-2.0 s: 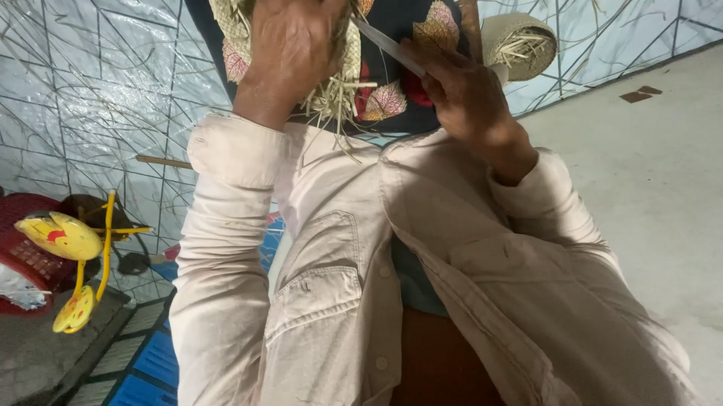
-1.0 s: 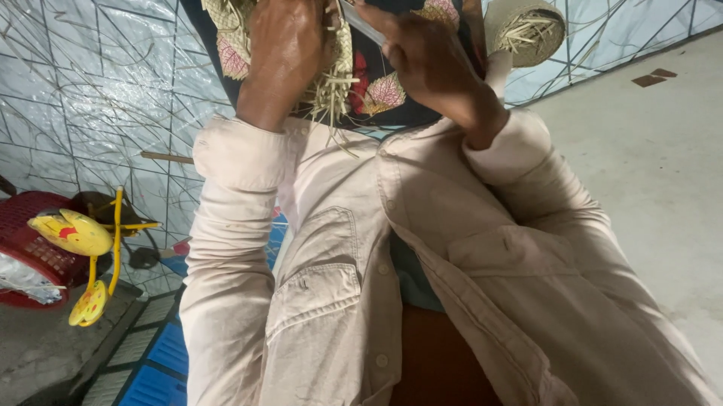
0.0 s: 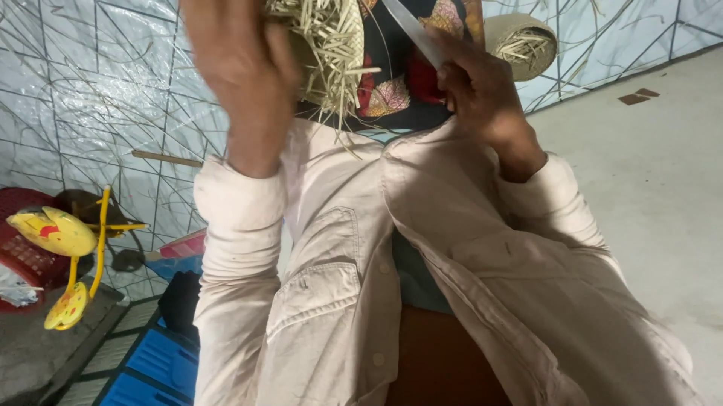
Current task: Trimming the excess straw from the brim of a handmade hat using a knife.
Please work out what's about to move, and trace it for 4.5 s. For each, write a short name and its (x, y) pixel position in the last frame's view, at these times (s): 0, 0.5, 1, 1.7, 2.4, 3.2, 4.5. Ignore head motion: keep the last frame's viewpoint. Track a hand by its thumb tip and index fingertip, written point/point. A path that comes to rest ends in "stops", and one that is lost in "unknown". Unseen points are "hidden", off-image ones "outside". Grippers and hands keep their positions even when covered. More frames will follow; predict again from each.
metal knife: (425, 42) (401, 36) (378, 12) (374, 21) (415, 20) (391, 28) (382, 35)
woven straw hat with untrimmed ends: (303, 34) (287, 20) (288, 8) (287, 20) (292, 30) stops
left hand: (273, 26)/outside (328, 27)/(331, 34) (331, 34)/(341, 39) (332, 25)/(339, 32) (268, 36)/(276, 32) (335, 30)/(337, 38) (357, 26)/(357, 30)
right hand: (442, 74)/(429, 37) (434, 64)/(405, 31) (423, 23)/(386, 2) (402, 31)/(363, 8) (445, 43)/(417, 7) (424, 41)/(390, 16) (389, 37)/(364, 21)

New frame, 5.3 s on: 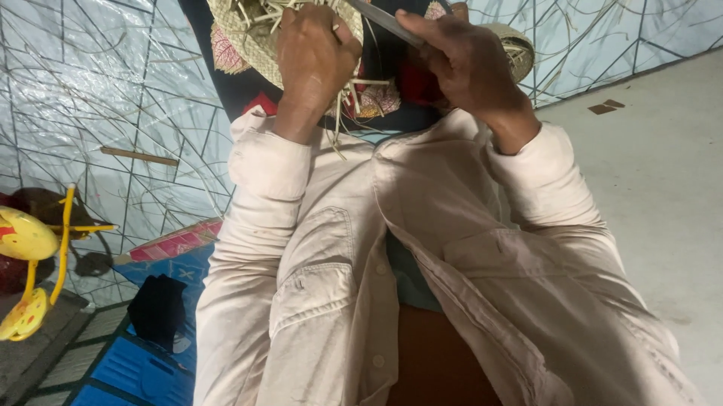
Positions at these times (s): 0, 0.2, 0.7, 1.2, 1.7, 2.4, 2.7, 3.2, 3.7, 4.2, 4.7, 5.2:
metal knife: (399, 29) (396, 35) (400, 36) (404, 40) (396, 43) (412, 40) (413, 44) (392, 53) (393, 43) (386, 49) (376, 38) (409, 52)
woven straw hat with untrimmed ends: (286, 28) (286, 27) (286, 25) (285, 26) (287, 25) (300, 31) (300, 31) (285, 28) (289, 27) (290, 29) (292, 31) (312, 31)
left hand: (337, 38)/(339, 43) (337, 39)/(339, 37) (337, 43)/(340, 48) (340, 45)/(346, 42) (336, 39)/(343, 43) outside (284, 25)/outside (332, 38)/(336, 42) (339, 43)/(340, 41) (343, 46)/(345, 41) (360, 29)/(352, 28) outside
right hand: (425, 50)/(403, 18) (422, 54)/(400, 24) (432, 59)/(407, 28) (432, 63)/(407, 32) (426, 62)/(401, 35) (439, 63)/(415, 31) (446, 73)/(426, 36) (424, 78)/(399, 44) (427, 75)/(400, 40) (417, 75)/(395, 44) (405, 72)/(382, 32) (434, 82)/(416, 47)

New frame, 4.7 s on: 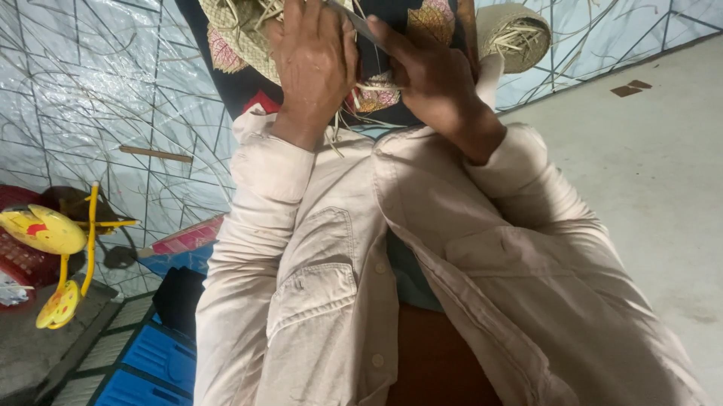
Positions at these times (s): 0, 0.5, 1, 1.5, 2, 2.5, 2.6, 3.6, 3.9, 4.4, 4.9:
metal knife: (368, 29) (403, 42) (399, 45) (390, 56) (378, 55) (360, 44) (363, 37) (381, 60) (368, 54) (414, 44) (385, 16)
woven straw hat with untrimmed ends: (280, 27) (301, 26) (275, 28) (284, 26) (283, 25) (281, 24) (282, 24) (284, 30) (286, 28) (300, 28) (281, 17)
left hand: (350, 21)/(342, 20) outside (347, 27)/(354, 12) (334, 23)/(331, 25) (334, 34)/(331, 31) (342, 30)/(340, 31) (332, 21)/(329, 22) (337, 29)/(332, 29) (337, 31)/(334, 13) (299, 23)/(299, 10) (327, 48)/(331, 45)
right hand: (401, 63)/(374, 23) (432, 72)/(410, 36) (429, 77)/(411, 38) (414, 85)/(396, 47) (402, 82)/(384, 45) (374, 57)/(354, 14) (384, 59)/(362, 18) (408, 96)/(385, 51) (393, 90)/(378, 48) (426, 76)/(416, 32) (392, 39)/outside

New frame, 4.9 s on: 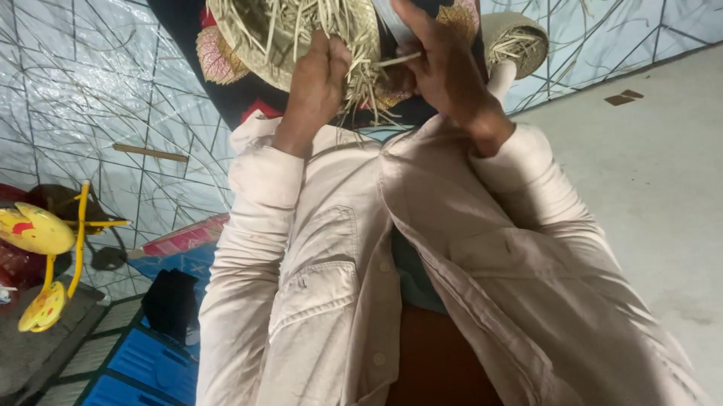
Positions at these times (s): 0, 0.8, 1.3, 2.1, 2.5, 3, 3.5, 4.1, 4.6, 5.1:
metal knife: (400, 28) (368, 76) (417, 51) (378, 32) (394, 41) (394, 46) (392, 45) (388, 43) (394, 25) (425, 25)
woven straw hat with untrimmed ends: (296, 25) (310, 25) (310, 21) (312, 23) (313, 25) (312, 26) (310, 26) (309, 23) (312, 28) (312, 31)
left hand: (340, 57)/(344, 54) (316, 24)/outside (340, 18)/(341, 16) (343, 23)/(345, 20) (340, 23)/(343, 10) (343, 26)/(344, 23) (348, 29)/(345, 31) (334, 26)/(344, 19) (339, 24)/(335, 33) (305, 27)/(309, 25)
right hand: (406, 51)/(394, 3) (407, 98)/(375, 80) (430, 88)/(422, 38) (401, 72)/(386, 31) (411, 70)/(399, 29) (407, 77)/(401, 34) (407, 81)/(402, 37) (407, 75)/(395, 37) (425, 48)/(396, 16) (435, 41)/(415, 6)

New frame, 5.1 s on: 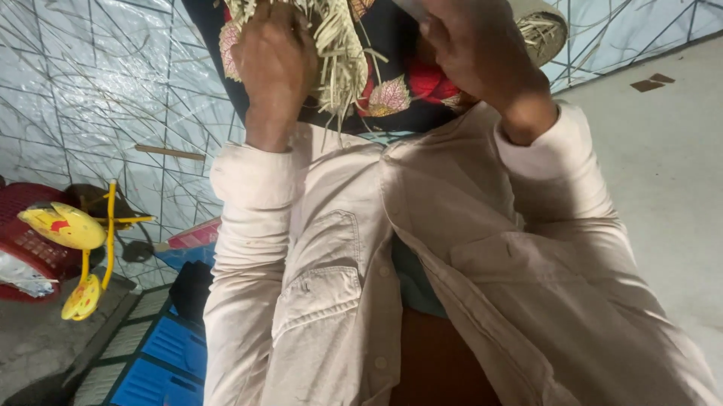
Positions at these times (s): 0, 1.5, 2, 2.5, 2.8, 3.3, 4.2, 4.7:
metal knife: (416, 10) hidden (424, 9) (418, 19) (408, 25) (387, 32) (412, 12) (395, 39)
left hand: (294, 21)/(299, 19) (329, 16)/(328, 20) (291, 44)/(298, 41) (331, 13)/outside (327, 10)/(317, 5) (332, 27)/(330, 30) (331, 16)/(320, 2) (341, 12)/(330, 3)

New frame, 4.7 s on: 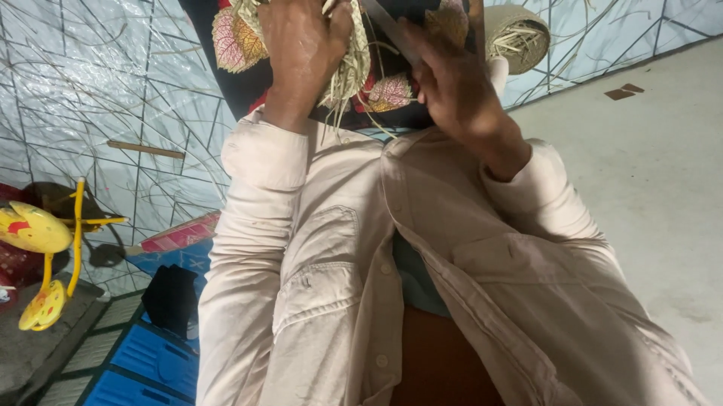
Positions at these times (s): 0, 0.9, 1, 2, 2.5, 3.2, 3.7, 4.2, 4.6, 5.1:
metal knife: (399, 38) (394, 26) (413, 26) (370, 29) (392, 33) (392, 33) (390, 35) (394, 17) (386, 38) (383, 47)
left hand: (344, 9)/outside (325, 9)/outside (318, 7)/outside (346, 20)/(341, 3) (334, 20)/outside (336, 24)/(335, 15) (329, 20)/(327, 18) (326, 27)/(324, 9) (333, 22)/(321, 18) (339, 7)/(330, 5)
right hand: (426, 64)/(402, 26) (419, 58)/(398, 12) (433, 55)/(415, 6) (389, 59)/(368, 22) (419, 65)/(401, 20) (419, 69)/(398, 28) (421, 68)/(394, 28) (421, 45)/outside (419, 72)/(393, 32) (411, 97)/(385, 46)

